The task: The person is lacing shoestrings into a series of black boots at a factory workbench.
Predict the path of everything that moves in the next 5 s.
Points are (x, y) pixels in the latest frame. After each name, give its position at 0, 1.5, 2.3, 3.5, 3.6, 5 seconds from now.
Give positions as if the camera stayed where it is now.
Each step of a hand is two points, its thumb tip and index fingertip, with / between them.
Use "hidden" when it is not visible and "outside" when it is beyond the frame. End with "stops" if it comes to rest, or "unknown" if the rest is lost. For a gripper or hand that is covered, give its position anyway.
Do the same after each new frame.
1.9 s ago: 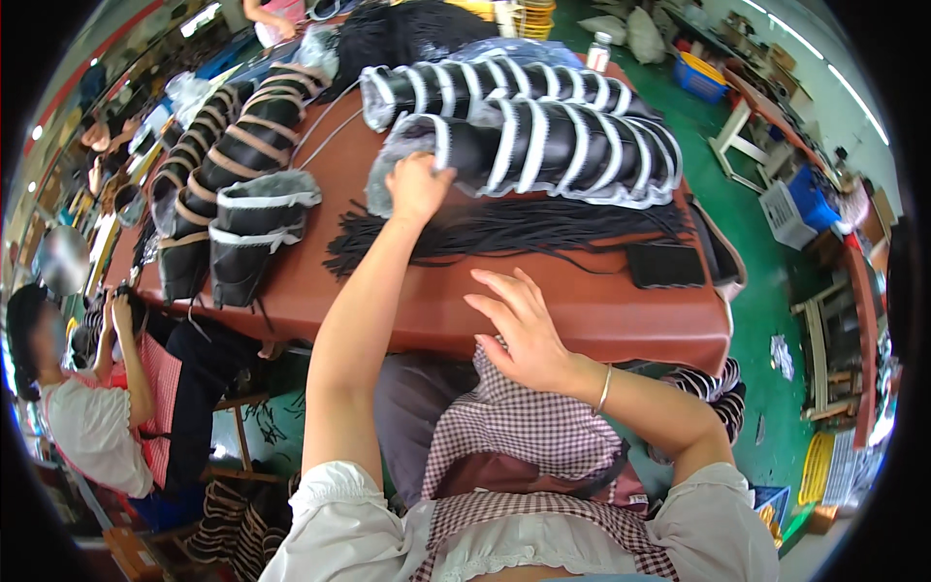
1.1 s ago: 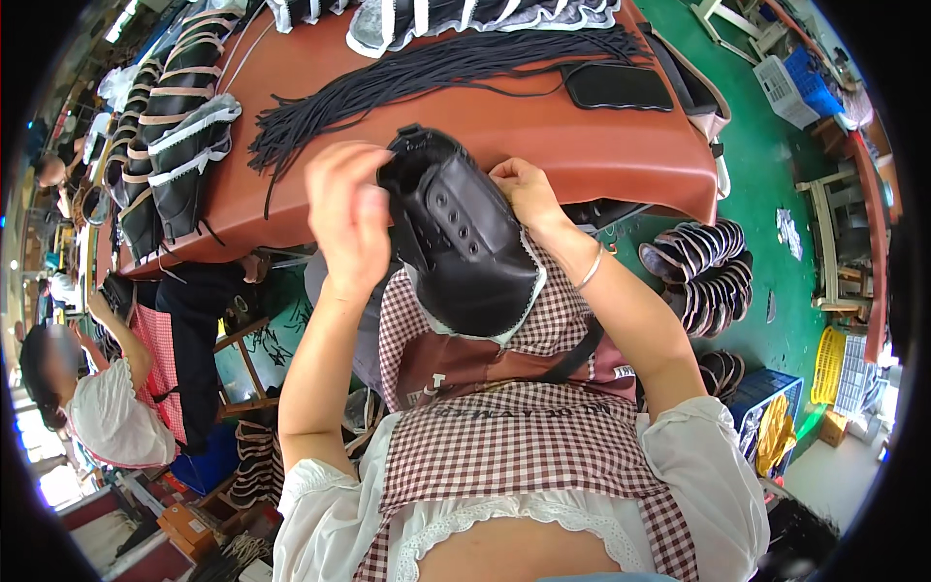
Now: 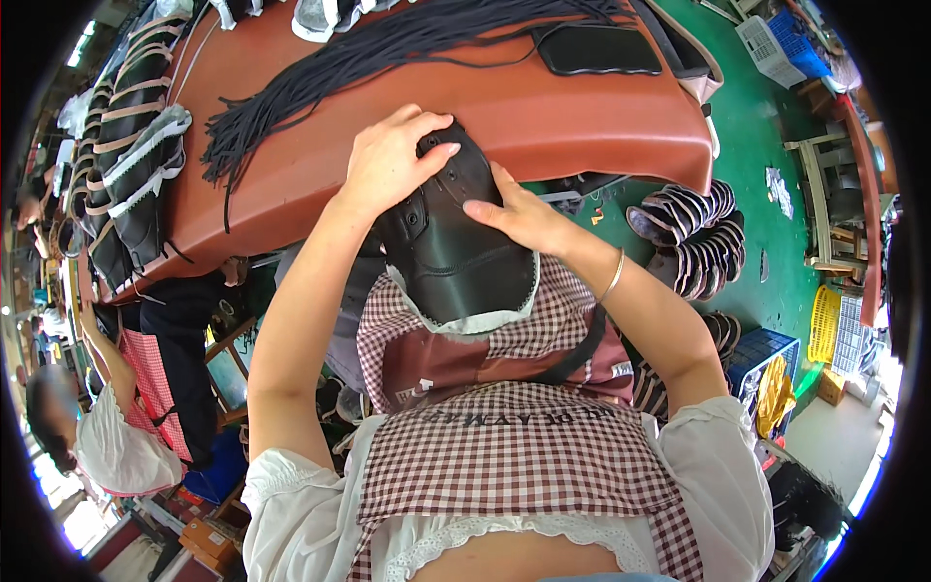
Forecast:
black boot upper with white trim: (458, 233) (453, 222) (452, 229) (443, 215) (443, 215) (432, 241)
black shoelace: hidden (453, 230) (479, 206) (382, 230) (378, 238) (410, 237)
left hand: (452, 151)/(445, 122) (317, 331)/(314, 323) (442, 227)/(443, 214) (292, 282)/(292, 274) (240, 295)/(241, 289) (399, 253)/(397, 245)
right hand: (461, 206)/(484, 162) (646, 101)/(646, 99) (479, 208)/(478, 203) (465, 207)/(464, 184) (442, 192)/(444, 171) (431, 232)/(430, 226)

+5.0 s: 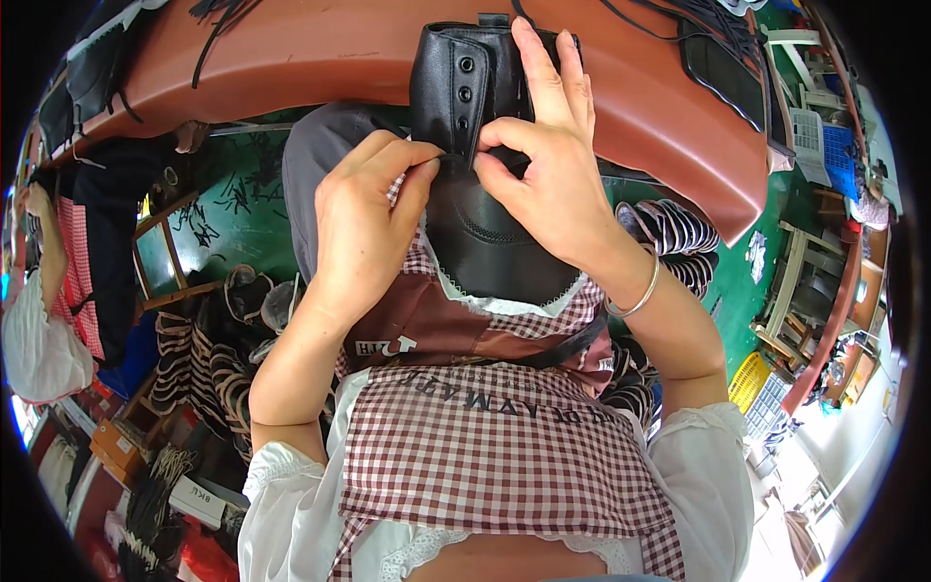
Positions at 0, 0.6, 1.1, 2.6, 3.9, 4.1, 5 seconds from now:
black boot upper with white trim: (483, 175) (492, 177) (506, 171) (487, 167) (496, 169) (500, 169) (521, 166)
black shoelace: (451, 157) (463, 154) hidden (530, 138) (540, 126) (543, 126) (424, 136)
left hand: (428, 173)/(430, 162) (443, 166)/(439, 152) (486, 167)/(483, 141) (208, 135)/(206, 131) (496, 133)/(509, 123) (497, 131)/(510, 122) (169, 148)/(183, 120)
right hand: (480, 162)/(485, 154) (499, 123)/(516, 126) unknown

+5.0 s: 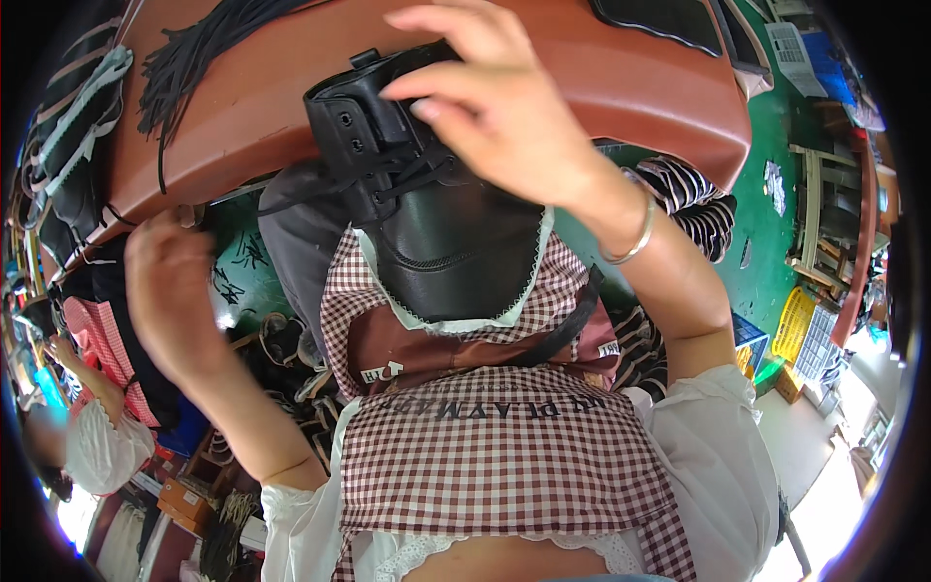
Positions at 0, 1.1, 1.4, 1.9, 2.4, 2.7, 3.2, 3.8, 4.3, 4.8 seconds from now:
black boot upper with white trim: (429, 192) (427, 185) (443, 185) (451, 175) (427, 188) (434, 192) (424, 198) (426, 193) (426, 192) (423, 202)
black shoelace: (356, 182) (438, 116) (430, 116) (421, 115) (358, 179) (369, 98) (358, 138) (353, 149) (376, 175) (338, 178)
left hand: (151, 261)/(154, 237) (359, 166)/(345, 145) (391, 113)/(392, 96) (391, 112)/(399, 90) (123, 272)/(128, 261) (368, 130)/(340, 104) (350, 156)/(323, 127) (238, 171)/(239, 159) (355, 201)/(341, 187) (115, 268)/(113, 253)

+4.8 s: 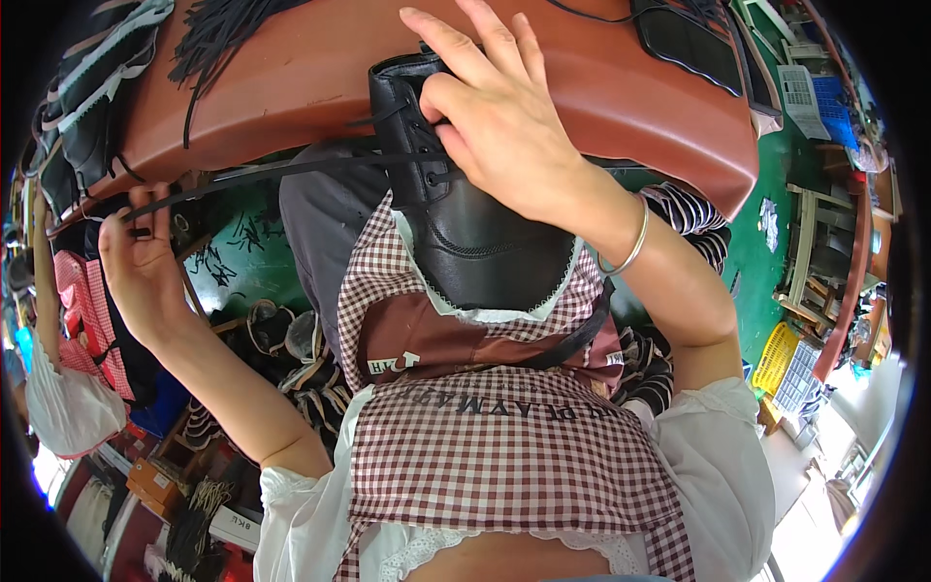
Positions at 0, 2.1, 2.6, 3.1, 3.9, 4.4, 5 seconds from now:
black boot upper with white trim: (468, 192) (502, 173) (538, 185) (538, 185) (496, 178) (498, 181) (482, 175)
black shoelace: (371, 160) (541, 107) (833, 100) (698, 81) (495, 118) (490, 119) (389, 133)
left hand: (122, 217)/(121, 202) (485, 123)/(491, 108) (802, 113)/(806, 107) (657, 37)/(674, 18) (459, 126)/(465, 116) (460, 120)/(461, 115) (34, 270)/(31, 270)

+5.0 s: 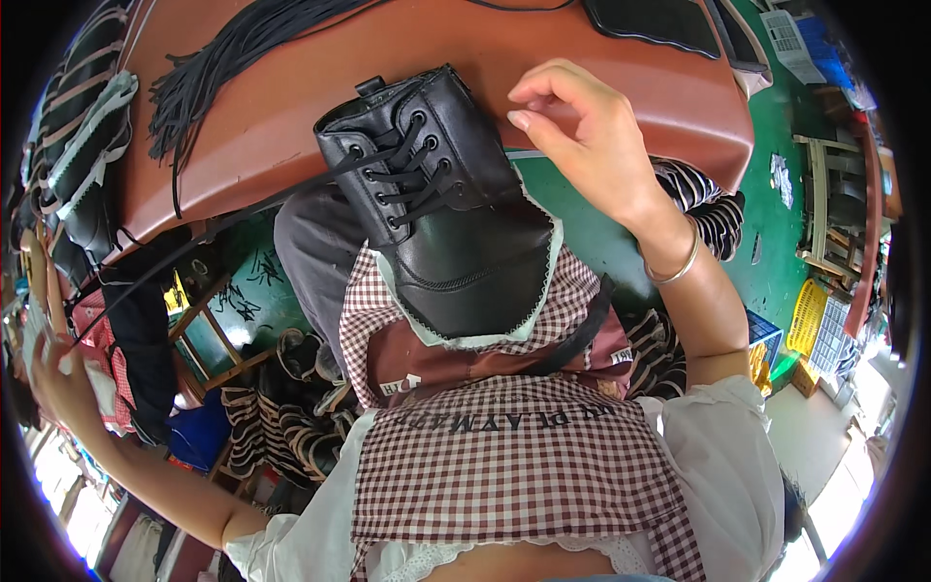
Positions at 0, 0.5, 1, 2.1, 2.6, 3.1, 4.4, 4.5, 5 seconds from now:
black boot upper with white trim: (439, 207) (435, 210) (438, 208) (423, 217) (421, 214) (427, 209) (451, 212) stops
black shoelace: (371, 163) (359, 164) (373, 155) (387, 182) (386, 179) (406, 151) (447, 150) (448, 148) (446, 142)
left hand: (64, 346)/(61, 346) (199, 231)/(208, 181) (172, 221)/(170, 204) (346, 166)/(346, 164) (347, 161)/(345, 156) (347, 164)/(340, 148) (424, 143)/(425, 133) (425, 141)/(428, 130) (419, 128)/(426, 121)
right hand: (519, 118)/(520, 101) (458, 164)/(459, 154) (445, 153)/(463, 137) (372, 141)/(385, 119) (375, 146)/(374, 140) unknown

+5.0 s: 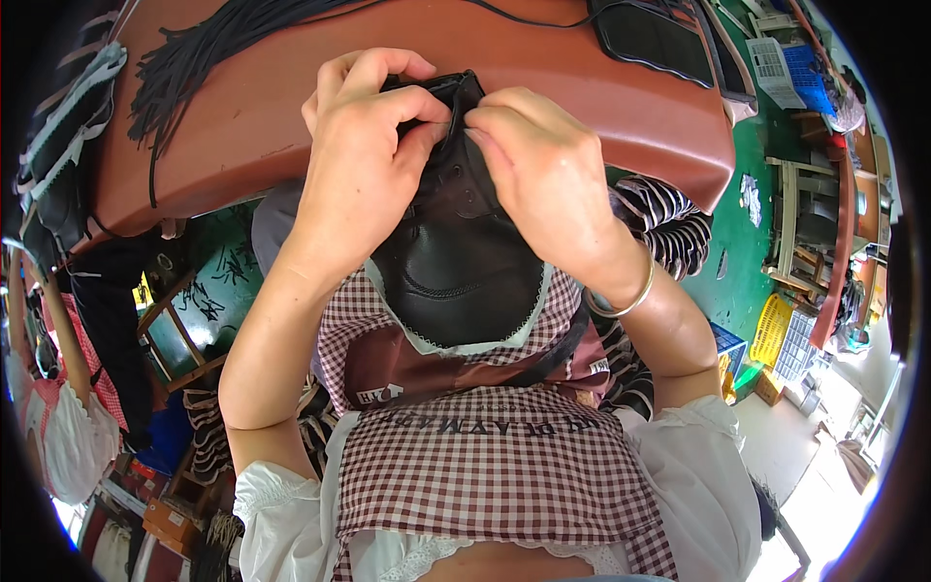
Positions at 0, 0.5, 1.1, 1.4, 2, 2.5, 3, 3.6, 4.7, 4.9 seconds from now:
black boot upper with white trim: (454, 215) (440, 209) (148, 229) hidden (65, 103) stops
black shoelace: (454, 145) (425, 147) (272, 226) hidden hidden hidden hidden hidden hidden hidden
black boot upper with white trim: hidden hidden outside outside outside hidden (458, 201) (467, 202) (445, 220) (445, 220)
left hand: (426, 128)/(436, 122) (349, 156)/(336, 147) (181, 50)/(232, 45) unknown
right hand: (483, 143)/(484, 131) (636, 71)/(639, 64) (279, 257)/(232, 261) (393, 106)/(367, 45) (385, 116)/(371, 57) (400, 78)/(393, 33) (508, 114)/(481, 111) (499, 123)/(483, 119) (552, 134)/(557, 118) (516, 159)/(517, 138)

